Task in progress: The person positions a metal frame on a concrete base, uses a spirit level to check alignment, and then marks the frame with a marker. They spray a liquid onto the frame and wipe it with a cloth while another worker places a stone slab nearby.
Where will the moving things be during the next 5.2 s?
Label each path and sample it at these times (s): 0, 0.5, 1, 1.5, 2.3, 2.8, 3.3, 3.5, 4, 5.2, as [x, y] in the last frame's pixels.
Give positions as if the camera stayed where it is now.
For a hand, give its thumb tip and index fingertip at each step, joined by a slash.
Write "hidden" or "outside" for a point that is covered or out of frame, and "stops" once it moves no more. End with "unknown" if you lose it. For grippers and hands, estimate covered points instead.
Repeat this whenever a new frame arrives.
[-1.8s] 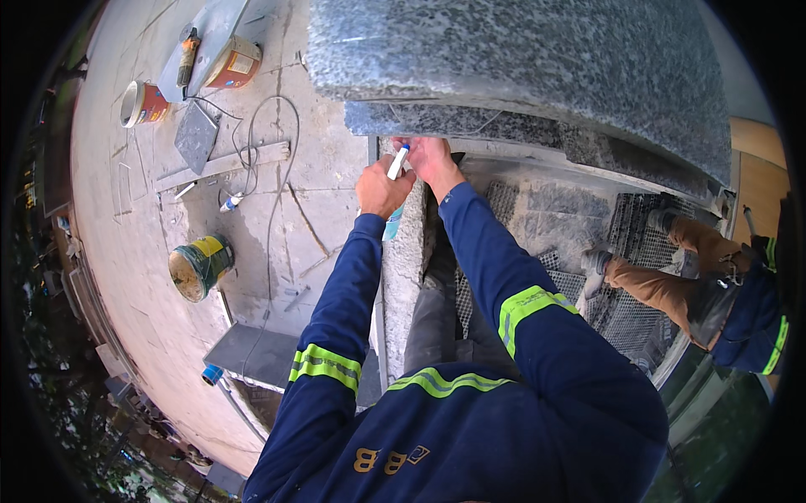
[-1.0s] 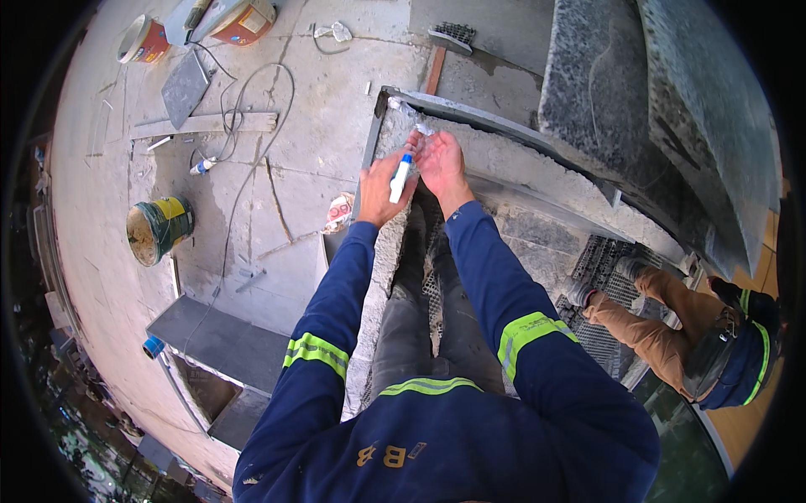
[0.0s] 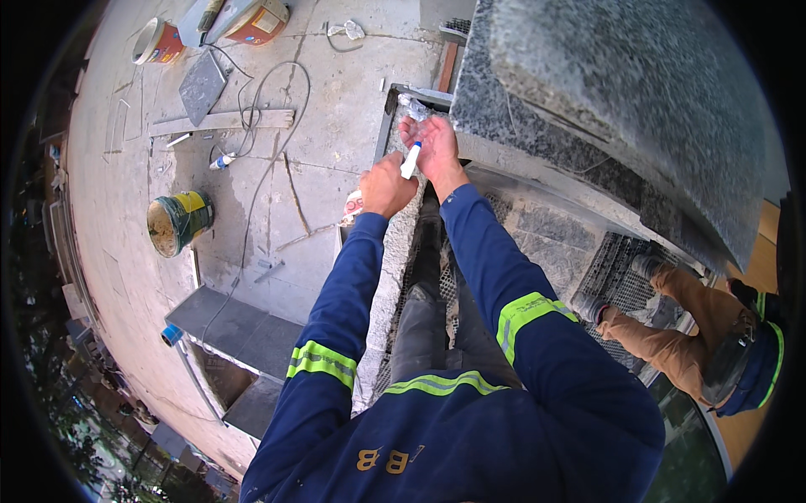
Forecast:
translucent plastic bottle: hidden hidden hidden hidden [588, 384] [571, 375] [588, 383] [582, 355] [581, 411] [611, 501]
white and blue trigger spray head: [411, 160] [408, 154] [404, 165] [491, 265] [611, 419] outside [606, 466] [612, 445] [621, 387] [695, 486]
small whitish cloth: [417, 109] [406, 113] [434, 131] hidden hidden hidden hidden [645, 335] hidden outside
left hand: [413, 179]/[403, 167] [403, 169]/[399, 158] [415, 175]/[402, 161] [526, 286]/[521, 226] [618, 430]/[606, 410] outside outside [694, 447]/[663, 456] outside/[685, 476] outside/[678, 500]
right hand: [435, 119]/[414, 116] [422, 114]/[405, 117] [443, 134]/[429, 133] [465, 297]/[489, 218] [552, 359]/[606, 321] [548, 385]/[581, 344] [533, 392]/[597, 350] [541, 371]/[646, 323] [546, 441]/[589, 384] outside/[579, 501]

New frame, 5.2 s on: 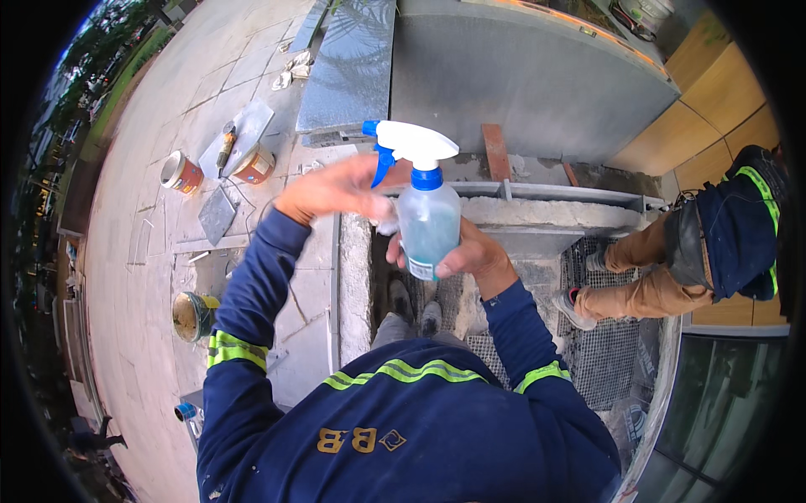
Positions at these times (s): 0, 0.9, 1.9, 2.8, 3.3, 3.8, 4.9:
translucent plastic bottle: [428, 229] [462, 155] [431, 149] [444, 170] [447, 172] [474, 232] [533, 288]
white and blue trigger spray head: [413, 145] [459, 93] [352, 26] [357, 56] stops
small whitish cloth: [385, 226] hidden hidden hidden hidden [493, 204] [545, 277]
left hand: [385, 204]/[422, 159] [417, 154]/[406, 115] [377, 36]/[377, 33] [348, 72]/[369, 47] [441, 170]/[428, 119] [471, 254]/[464, 215] [527, 307]/[529, 278]
right hand: [443, 275]/[394, 232] [436, 183]/[449, 149] [407, 170]/[432, 141] [422, 191]/[446, 166] [424, 189]/[451, 158] [509, 206]/[493, 201] [551, 271]/[538, 275]

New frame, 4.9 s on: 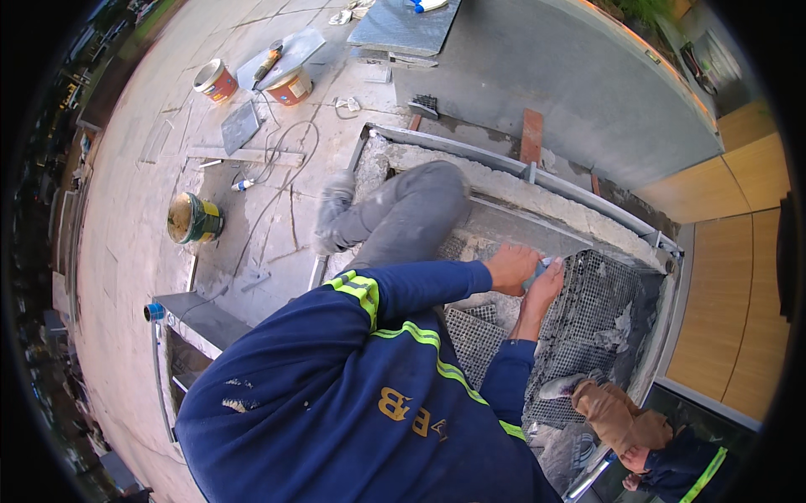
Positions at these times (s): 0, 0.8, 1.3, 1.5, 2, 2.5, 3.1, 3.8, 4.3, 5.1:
translucent plastic bottle: [535, 269] [389, 185] [313, 146] [312, 137] [332, 140] [333, 135] [335, 133] [337, 133] [351, 132] [368, 127]
small whitish cloth: [550, 262] [457, 192] [379, 134] [375, 135] [376, 133] [377, 132] [375, 136] [376, 135] [371, 121] [376, 117]
left hand: [524, 286]/[534, 259] [400, 201]/[392, 166] [322, 152]/[313, 134] [323, 143]/[311, 127] [343, 144]/[330, 131] [344, 139]/[331, 126] [346, 138]/[333, 125] [346, 138]/[335, 125] [349, 141]/[355, 119] [368, 135]/[365, 117]
right hand: [558, 258]/[543, 258] [453, 196]/[464, 189] [371, 137]/[388, 134] [363, 141]/[379, 136] [365, 143]/[380, 136] [366, 140]/[379, 132] [368, 141]/[382, 136] [362, 147]/[374, 135] [383, 123]/[369, 119] [384, 113]/[380, 121]

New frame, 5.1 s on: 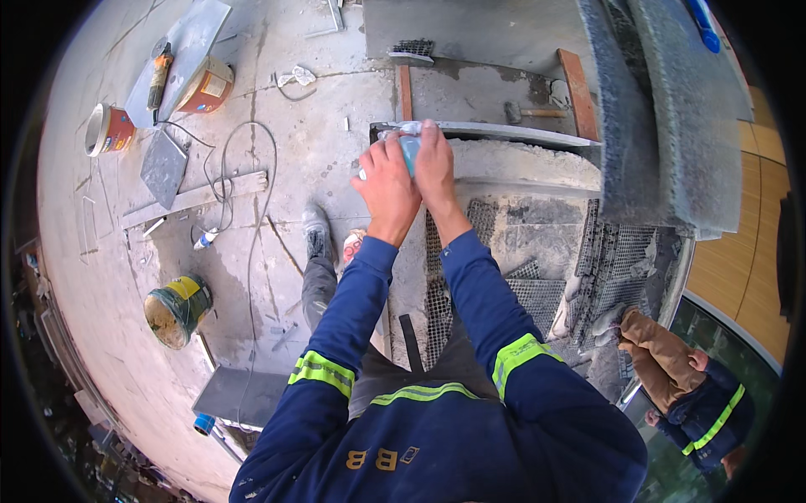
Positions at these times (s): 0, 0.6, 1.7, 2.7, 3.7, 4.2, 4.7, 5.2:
translucent plastic bottle: [407, 153] [421, 144] [331, 164] [333, 163] [328, 159] [328, 157] [325, 160] [324, 162]
small whitish cloth: [411, 127] [430, 121] [392, 135] [391, 137] [394, 137] [385, 141] [382, 143] [384, 154]
left hand: [411, 168]/[395, 136] [432, 161]/[411, 130] [353, 166]/[318, 150] [354, 166]/[322, 149] [349, 162]/[318, 146] [346, 161]/[316, 144] stops
right hand: [432, 122]/[415, 130] [441, 123]/[432, 122] [376, 153]/[391, 133] [380, 162]/[391, 140] [393, 147]/[404, 134] [383, 150]/[394, 134] [371, 153]/[390, 133] [383, 157]/[392, 137]

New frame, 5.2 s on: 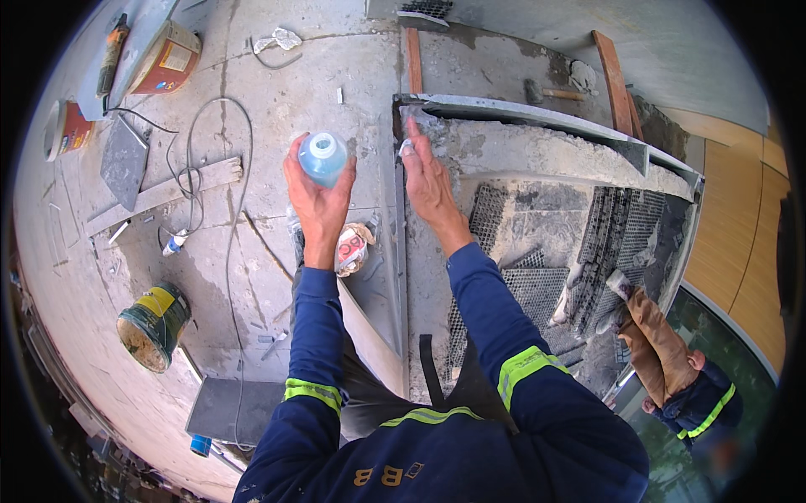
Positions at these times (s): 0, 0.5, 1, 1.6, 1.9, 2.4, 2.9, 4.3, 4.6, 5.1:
translucent plastic bottle: [322, 156] [321, 153] [608, 322] [716, 329] [712, 295] [720, 266] [734, 258] [733, 165] [732, 161] [732, 171]
small whitish cloth: [407, 145] [436, 177] [595, 302] [713, 317] [718, 290] [725, 262] [733, 255] [693, 179] stops
left hand: [351, 162]/[306, 137] [356, 159]/[312, 130] [606, 339]/[616, 295] [708, 341]/[723, 318] [706, 303]/[717, 286] [717, 270]/[722, 257] [734, 259]/[735, 251] [731, 169]/[733, 163] [729, 165]/[731, 160] [730, 174]/[731, 171]
right hand: [407, 149]/[416, 120] [437, 193]/[442, 175] [604, 295]/[589, 303] [711, 323]/[712, 319] [718, 297]/[716, 289] [729, 271]/[723, 259] [734, 262]/[732, 253] [697, 176]/[689, 176] stops

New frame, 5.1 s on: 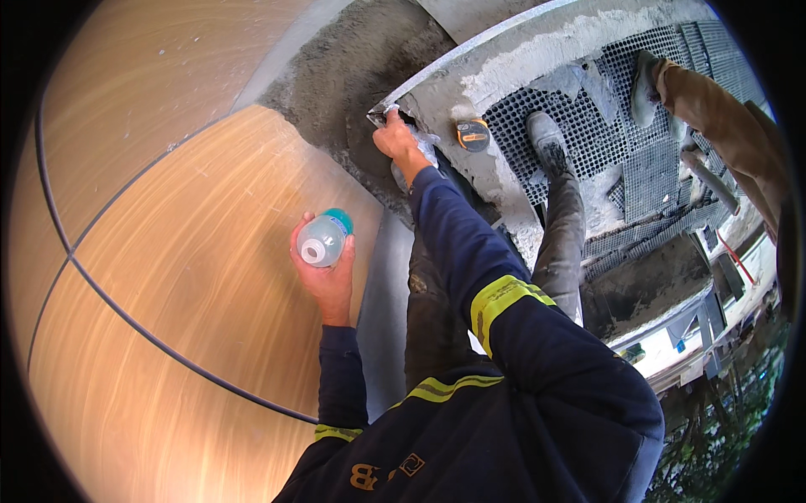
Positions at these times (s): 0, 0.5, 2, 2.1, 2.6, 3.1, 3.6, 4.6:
translucent plastic bottle: [324, 239] [329, 237] [443, 137] [444, 137] [438, 127] [357, 178] [336, 224] [343, 220]
small whitish cloth: [392, 111] [393, 114] [428, 74] [428, 74] [428, 70] [411, 105] [402, 107] [387, 111]
left hand: [349, 240]/[305, 221] [356, 239]/[309, 218] [439, 169]/[419, 127] [438, 166]/[419, 125] [448, 150]/[423, 109] [387, 182]/[340, 154] [362, 225]/[318, 204] [368, 223]/[327, 200]
right hand: [382, 132]/[394, 113] [390, 141]/[392, 122] [470, 64]/[424, 78] [472, 63]/[426, 76] [468, 47]/[429, 74] [417, 95]/[414, 105] [388, 116]/[402, 103] [369, 115]/[396, 116]

